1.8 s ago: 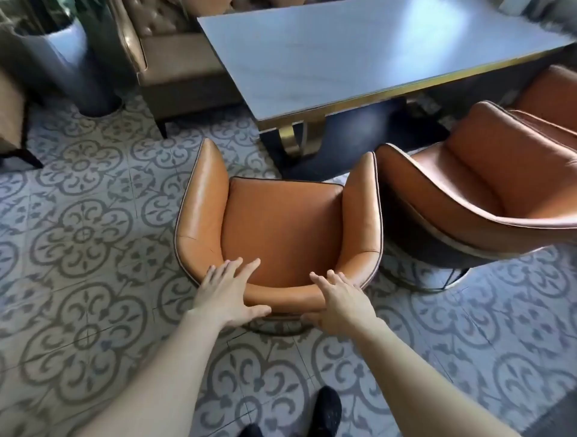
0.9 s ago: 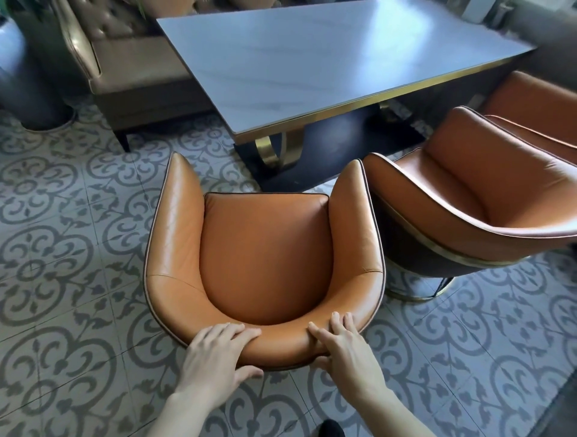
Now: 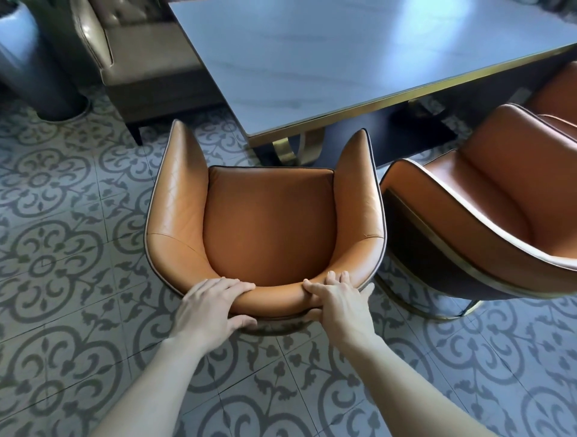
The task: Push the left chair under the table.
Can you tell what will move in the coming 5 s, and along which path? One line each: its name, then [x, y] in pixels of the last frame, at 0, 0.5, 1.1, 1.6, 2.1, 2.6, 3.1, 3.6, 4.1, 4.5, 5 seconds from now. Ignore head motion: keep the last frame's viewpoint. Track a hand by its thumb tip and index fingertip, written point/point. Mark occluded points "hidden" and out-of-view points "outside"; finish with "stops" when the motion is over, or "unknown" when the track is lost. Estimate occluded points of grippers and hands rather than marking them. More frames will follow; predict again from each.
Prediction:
orange leather armchair: [269, 230] [267, 217] stops
orange leather armchair: [487, 207] [487, 207] [487, 207] [487, 207] [487, 207] [487, 207] [487, 207] [487, 207] [487, 207] [497, 216] [489, 215]
left hand: [259, 318]/[252, 279] [260, 292]/[254, 258] [285, 312]/[265, 272] [396, 336]/[343, 256] outside/[501, 264] outside outside outside outside outside outside
right hand: [308, 304]/[303, 276] [305, 286]/[302, 255] [311, 317]/[320, 265] [444, 337]/[449, 250] outside outside outside outside outside outside outside

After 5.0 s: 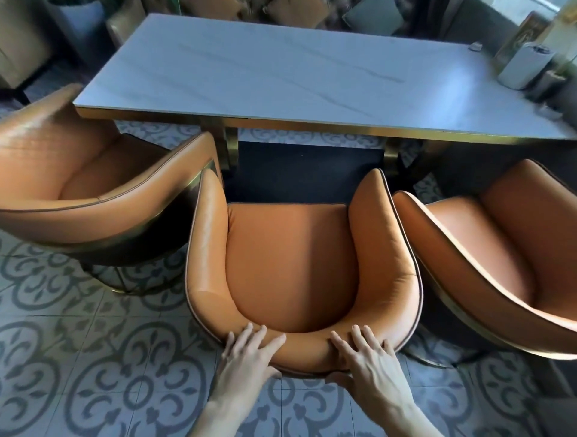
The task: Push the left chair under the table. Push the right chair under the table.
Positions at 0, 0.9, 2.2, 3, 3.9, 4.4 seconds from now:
orange leather armchair: [296, 268] [298, 213] [296, 207] stops
orange leather armchair: [496, 261] [496, 261] [496, 261] [496, 261] [520, 262] [519, 263]
left hand: [279, 366]/[284, 327] [278, 246]/[283, 220] [446, 264]/[417, 208] outside outside outside
right hand: [329, 391]/[334, 342] [315, 252]/[321, 226] [481, 281]/[498, 232] outside outside outside

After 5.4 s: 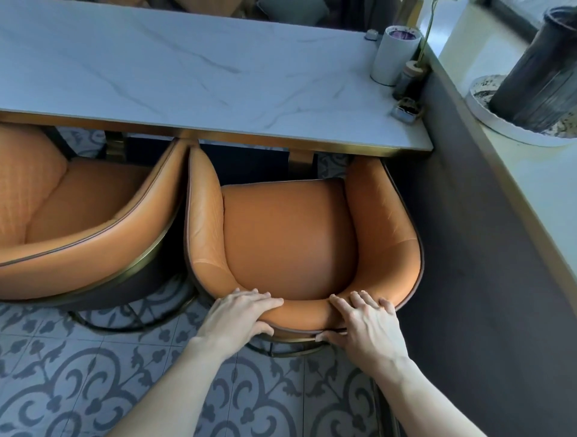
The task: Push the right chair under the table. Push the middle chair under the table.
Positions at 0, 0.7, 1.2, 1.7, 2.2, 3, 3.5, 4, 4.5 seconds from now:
orange leather armchair: [296, 241] [293, 228] [293, 231] [300, 240] [303, 231] stops
left hand: [275, 326]/[283, 290] [286, 290]/[285, 260] [286, 288]/[286, 265] [275, 301]/[279, 279] [290, 273]/[290, 255] [296, 276]/[294, 258] [290, 283]/[286, 258] [173, 290]/[176, 253] outside
right hand: [316, 332]/[332, 290] [327, 306]/[334, 255] [332, 310]/[343, 268] [321, 334]/[338, 285] [335, 308]/[343, 258] [337, 305]/[350, 259] [339, 293]/[348, 264] [277, 303]/[301, 269] [33, 317]/[88, 276]

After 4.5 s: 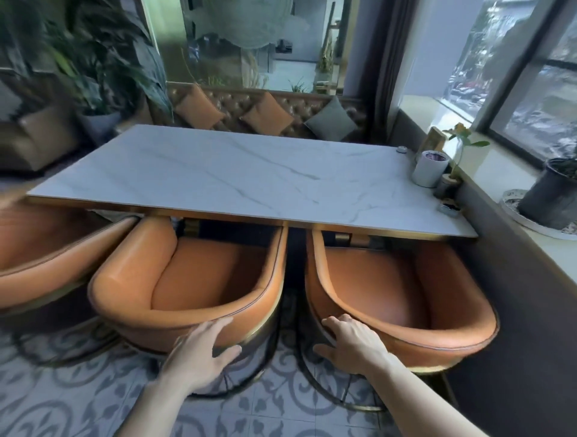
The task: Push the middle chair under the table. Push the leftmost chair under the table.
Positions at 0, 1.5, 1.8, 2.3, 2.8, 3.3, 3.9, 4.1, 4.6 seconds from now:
left hand: [240, 342]/[232, 312] [141, 321]/[156, 295] [150, 308]/[163, 286] [150, 309]/[161, 286] [154, 312]/[165, 289] [114, 289]/[122, 271] outside outside outside
right hand: [313, 349]/[324, 325] [185, 323]/[197, 297] [190, 312]/[204, 289] [189, 312]/[203, 290] [193, 315]/[204, 292] [160, 298]/[184, 278] outside/[33, 274] outside/[1, 268] outside

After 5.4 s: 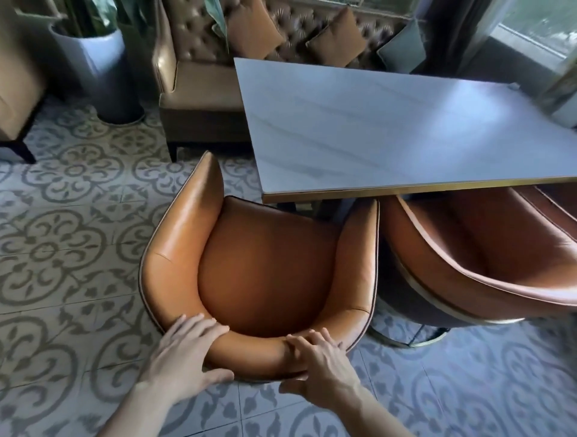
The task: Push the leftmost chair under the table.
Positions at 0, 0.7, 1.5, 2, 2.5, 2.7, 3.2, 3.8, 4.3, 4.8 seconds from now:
orange leather armchair: [263, 275] [281, 280] [311, 293] [314, 295] [313, 295] [309, 281] [305, 278] [310, 277] [309, 278] [304, 277]
left hand: [237, 369]/[232, 319] [289, 387]/[268, 340] [406, 407]/[356, 364] [417, 421]/[390, 373] [407, 405]/[380, 365] [384, 386]/[360, 346] [376, 375]/[352, 341] [347, 375]/[341, 340] [350, 374]/[344, 342] [355, 375]/[345, 338]
right hand: [279, 388]/[288, 332] [327, 378]/[323, 338] [418, 370]/[395, 337] [424, 393]/[404, 334] [409, 385]/[397, 332] [392, 368]/[383, 321] [389, 364]/[379, 319] [399, 362]/[389, 325] [393, 356]/[381, 328] [397, 356]/[384, 326]

